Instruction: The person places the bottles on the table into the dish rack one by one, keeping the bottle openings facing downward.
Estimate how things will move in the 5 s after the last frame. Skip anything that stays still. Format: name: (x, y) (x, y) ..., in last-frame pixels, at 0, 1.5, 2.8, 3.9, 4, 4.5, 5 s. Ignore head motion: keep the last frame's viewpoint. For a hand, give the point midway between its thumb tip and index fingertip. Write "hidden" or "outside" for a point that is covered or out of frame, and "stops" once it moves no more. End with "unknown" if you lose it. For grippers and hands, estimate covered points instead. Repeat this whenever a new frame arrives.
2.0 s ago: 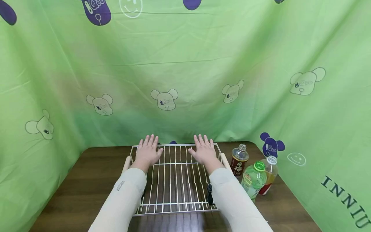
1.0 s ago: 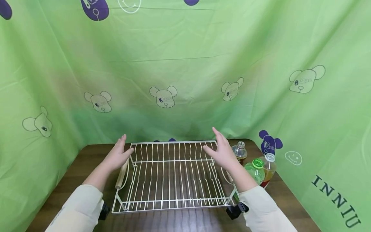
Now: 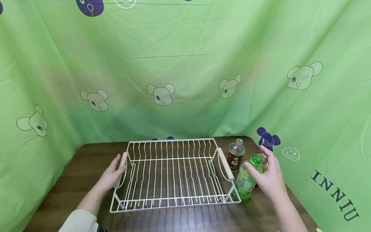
green-label plastic bottle: (248, 179) (247, 177) (241, 155) (204, 145) (201, 145) (190, 149) (182, 155)
right hand: (263, 154) (262, 174) (255, 149) (213, 139) (210, 140) (196, 144) (187, 151)

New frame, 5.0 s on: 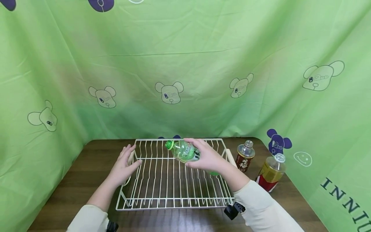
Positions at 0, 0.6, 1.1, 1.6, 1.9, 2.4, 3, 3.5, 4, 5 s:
green-label plastic bottle: (192, 155) (186, 160) (184, 163) (183, 163) (182, 160) (177, 156) (172, 148) (173, 146) (179, 151) (187, 153)
left hand: (148, 152) (179, 154) (183, 160) (183, 162) (180, 160) (171, 158) (165, 154) (166, 155) (177, 164) (187, 169)
right hand: (195, 151) (188, 158) (186, 162) (186, 163) (189, 158) (202, 148) (208, 148) (207, 148) (207, 144) (206, 143)

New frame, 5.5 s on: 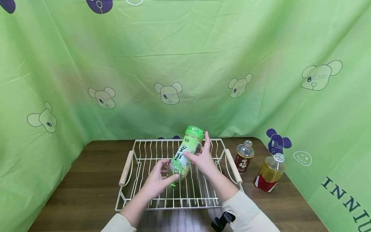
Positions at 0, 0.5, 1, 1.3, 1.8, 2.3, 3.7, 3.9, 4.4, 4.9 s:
green-label plastic bottle: (186, 153) (182, 149) (169, 146) (164, 144) (157, 146) (155, 150) stops
left hand: (183, 168) (149, 155) (137, 156) (137, 157) stops
right hand: (206, 142) (202, 136) (187, 133) (181, 131) (172, 132) (168, 136) (166, 138) (167, 138) (172, 135) (186, 135)

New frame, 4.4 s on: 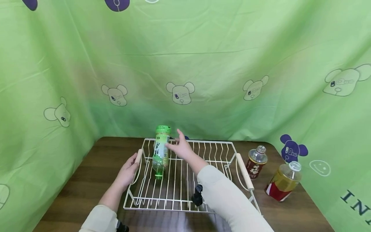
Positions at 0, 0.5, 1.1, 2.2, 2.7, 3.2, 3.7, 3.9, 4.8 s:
right hand: (182, 136) (196, 137) (235, 140) (300, 171) (312, 179) (306, 180) (304, 178) (304, 178) (303, 175)

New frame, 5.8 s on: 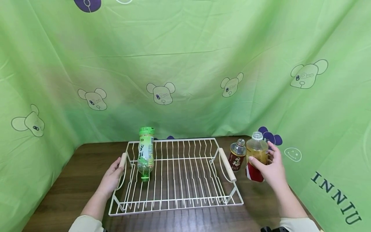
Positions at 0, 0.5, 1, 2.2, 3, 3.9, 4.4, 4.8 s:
red and gold label plastic bottle: (256, 157) (248, 150) (234, 146) (199, 152) (189, 157) (181, 162) stops
left hand: (131, 162) (131, 162) (131, 162) (131, 162) (140, 153) (180, 156) (182, 159) (182, 161)
right hand: (270, 149) (260, 143) (244, 139) (206, 146) (194, 153) (185, 161) (183, 164) (182, 164)

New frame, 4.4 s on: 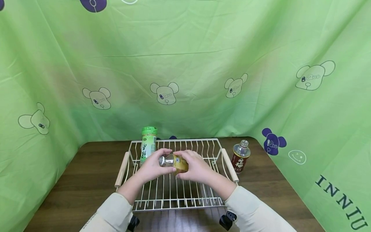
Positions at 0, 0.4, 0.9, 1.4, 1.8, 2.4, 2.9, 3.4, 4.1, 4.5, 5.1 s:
red and gold label plastic bottle: (182, 164) (182, 164) (179, 161) (174, 158) (170, 153) (169, 149) (173, 149) (179, 151) (181, 153) (182, 152) (181, 146)
left hand: (184, 159) (184, 162) (180, 159) (171, 156) (167, 154) (165, 152) (170, 155) (178, 161) (183, 165) (176, 160) (138, 155)
right hand: (185, 165) (185, 165) (188, 159) (196, 152) (199, 152) (199, 153) (200, 150) (199, 145) (199, 144) (200, 142) (195, 135)

